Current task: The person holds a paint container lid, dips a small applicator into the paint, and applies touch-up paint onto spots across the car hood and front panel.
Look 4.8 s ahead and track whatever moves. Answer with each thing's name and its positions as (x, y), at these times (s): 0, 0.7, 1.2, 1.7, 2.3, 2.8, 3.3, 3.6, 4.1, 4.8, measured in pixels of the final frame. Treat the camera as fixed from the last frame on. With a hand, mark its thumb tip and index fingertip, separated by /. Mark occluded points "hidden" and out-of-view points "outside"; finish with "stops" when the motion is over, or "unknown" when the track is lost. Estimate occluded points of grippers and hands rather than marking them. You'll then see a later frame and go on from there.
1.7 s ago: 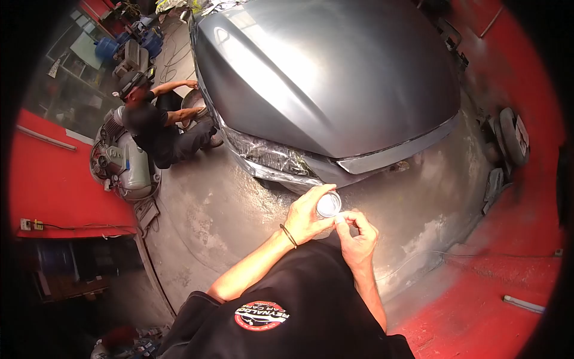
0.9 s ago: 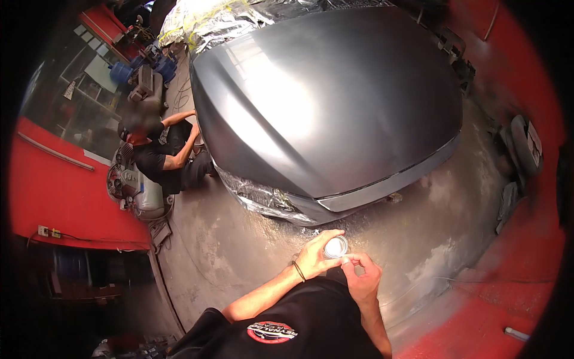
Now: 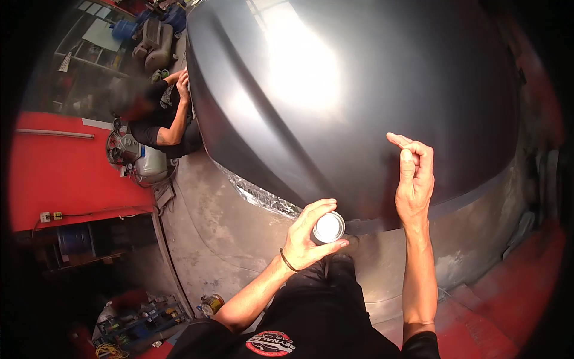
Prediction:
small metal paint can: (327, 228) (290, 246) (284, 251) (287, 249) (288, 246) (286, 244) (295, 259) (297, 256) (295, 254) (290, 250)
thin touch-up applicator: hidden (319, 71) (320, 74) (318, 74) (318, 74) (319, 73) (333, 78) (331, 78) (330, 78) (321, 74)
left hand: (344, 244)/(335, 204) (310, 256)/(290, 224) (304, 261)/(282, 231) (307, 259)/(285, 228) (309, 256)/(287, 225) (308, 256)/(287, 221) (315, 273)/(297, 239) (317, 270)/(299, 234) (317, 268)/(298, 231) (311, 264)/(292, 227)
right hand: (407, 149)/(404, 148) (326, 76)/(332, 74) stops

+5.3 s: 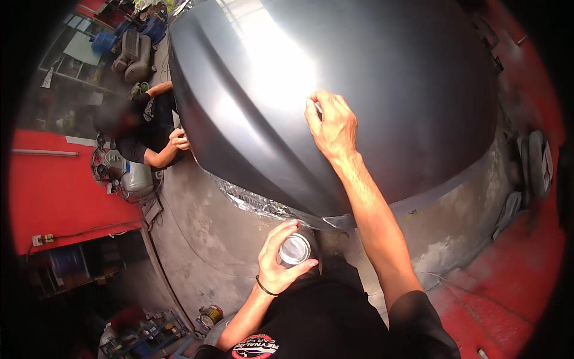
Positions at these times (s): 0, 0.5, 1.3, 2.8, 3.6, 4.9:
small metal paint can: (293, 250) (341, 298) (344, 333) (345, 290) (320, 293) (350, 289)
thin touch-up applicator: (314, 103) (360, 256) (370, 289) (384, 126) (368, 124) (398, 268)
left hand: (315, 262)/(295, 226) (354, 307)/(348, 280) (359, 336)/(352, 318) (369, 286)/(336, 274) (346, 290)/(310, 276) (368, 298)/(353, 274)
right hand: (311, 104)/(314, 101) (365, 261)/(369, 258) (380, 282)/(379, 281) (390, 130)/(383, 112) (374, 126)/(368, 109) (403, 271)/(401, 270)

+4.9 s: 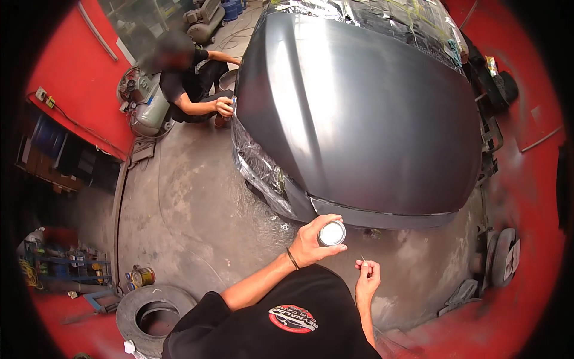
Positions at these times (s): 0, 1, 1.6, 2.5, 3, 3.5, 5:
small metal paint can: (331, 233) (243, 285) (202, 235) (195, 218) (202, 226) (219, 269) (328, 338)
thin touch-up applicator: (362, 259) (306, 302) (267, 271) (259, 268) (264, 277) (264, 280) hidden
left hand: (343, 249)/(339, 217) (250, 301)/(253, 271) (208, 251)/(209, 212) (199, 236)/(201, 205) (203, 246)/(211, 216) (211, 284)/(232, 262) (320, 353)/(344, 331)
right hand: (366, 263)/(364, 262) (306, 307)/(306, 305) (267, 275)/(267, 274) (258, 272)/(260, 271) (263, 280)/(264, 279) (260, 285)/(261, 283) (332, 327)/(344, 323)

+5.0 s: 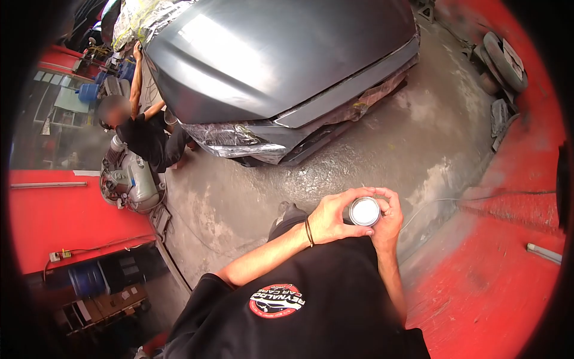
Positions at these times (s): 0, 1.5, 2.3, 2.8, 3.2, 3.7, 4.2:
small metal paint can: (362, 212) (252, 161) (261, 178) (266, 181) (262, 181) (254, 177) (270, 156)
left hand: (369, 235)/(373, 192) (266, 175)/(252, 142) (269, 193)/(266, 162) (277, 199)/(271, 166) (273, 196)/(266, 165) (265, 190)/(258, 161) (277, 172)/(275, 142)
right hand: (369, 203)/(376, 190) outside outside outside (256, 320)/(249, 305) (151, 307)/(146, 295) outside

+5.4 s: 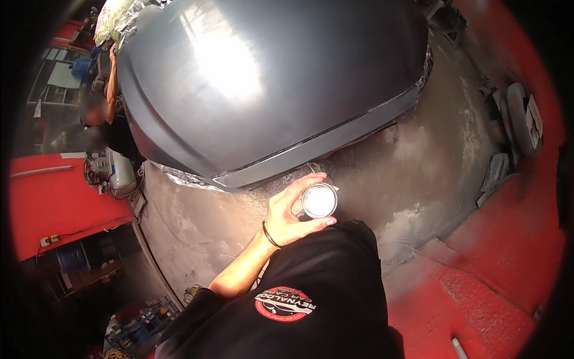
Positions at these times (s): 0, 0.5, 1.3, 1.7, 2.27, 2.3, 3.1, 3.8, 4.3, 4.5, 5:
small metal paint can: (318, 201) (321, 147) (359, 96) (364, 72) (354, 78) (353, 80) (258, 259) (193, 316) (134, 288) (122, 274) (101, 252)
thin touch-up applicator: (334, 187) (300, 127) (348, 81) (353, 60) (309, 133) (306, 138) (247, 243) (186, 305) (132, 279) (120, 264) (100, 243)
left hand: (330, 222)/(320, 177) (342, 157)/(308, 125) (377, 91)/(335, 90) (381, 71)/(340, 65) (371, 72)/(329, 75) (370, 73)/(327, 78) (271, 245)/(239, 255) (194, 308)/(186, 314) (135, 283)/(131, 286) (123, 269)/(119, 270) (104, 252)/(98, 245)
right hand: (370, 318)/(370, 309) (433, 247)/(426, 237) (468, 148)/(451, 146) (470, 144)/(452, 146) (462, 137)/(448, 136) (461, 137)/(448, 136) (416, 206)/(399, 202) (295, 261)/(292, 256) (200, 267)/(202, 265) (188, 270)/(192, 265) (157, 293)/(162, 286)

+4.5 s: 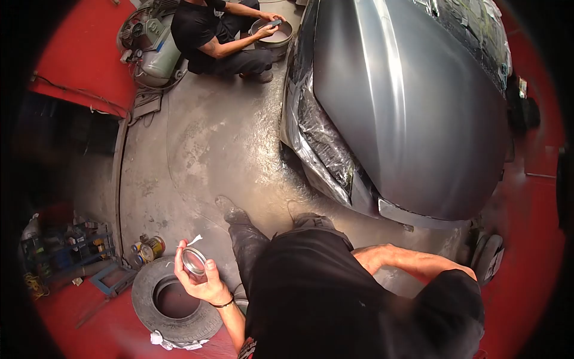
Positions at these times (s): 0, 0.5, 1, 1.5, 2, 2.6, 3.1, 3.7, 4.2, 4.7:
small metal paint can: (194, 262) (132, 180) (187, 161) (172, 129) (161, 106) (152, 105) (151, 99) (165, 88) (173, 87) (197, 93)
thin touch-up applicator: (194, 240) (141, 160) (203, 141) hidden hidden hidden (192, 86) (165, 86) (168, 91) (254, 80)
left hand: (209, 257)/(178, 247) (147, 189)/(129, 159) (204, 180)/(194, 135) (172, 151)/(185, 108) (160, 125)/(174, 85) (150, 124)/(162, 87) (151, 116)/(158, 81) (166, 102)/(168, 72) (174, 101)/(178, 70) (200, 106)/(202, 76)
right hand: (353, 288)/(340, 279) (259, 306)/(256, 291) (267, 278)/(274, 273) (250, 128)/(263, 124) (190, 103)/(194, 100) (179, 103)/(184, 100) (188, 96)/(197, 92) (163, 92)/(166, 90) (168, 97)/(171, 93) (251, 90)/(255, 91)

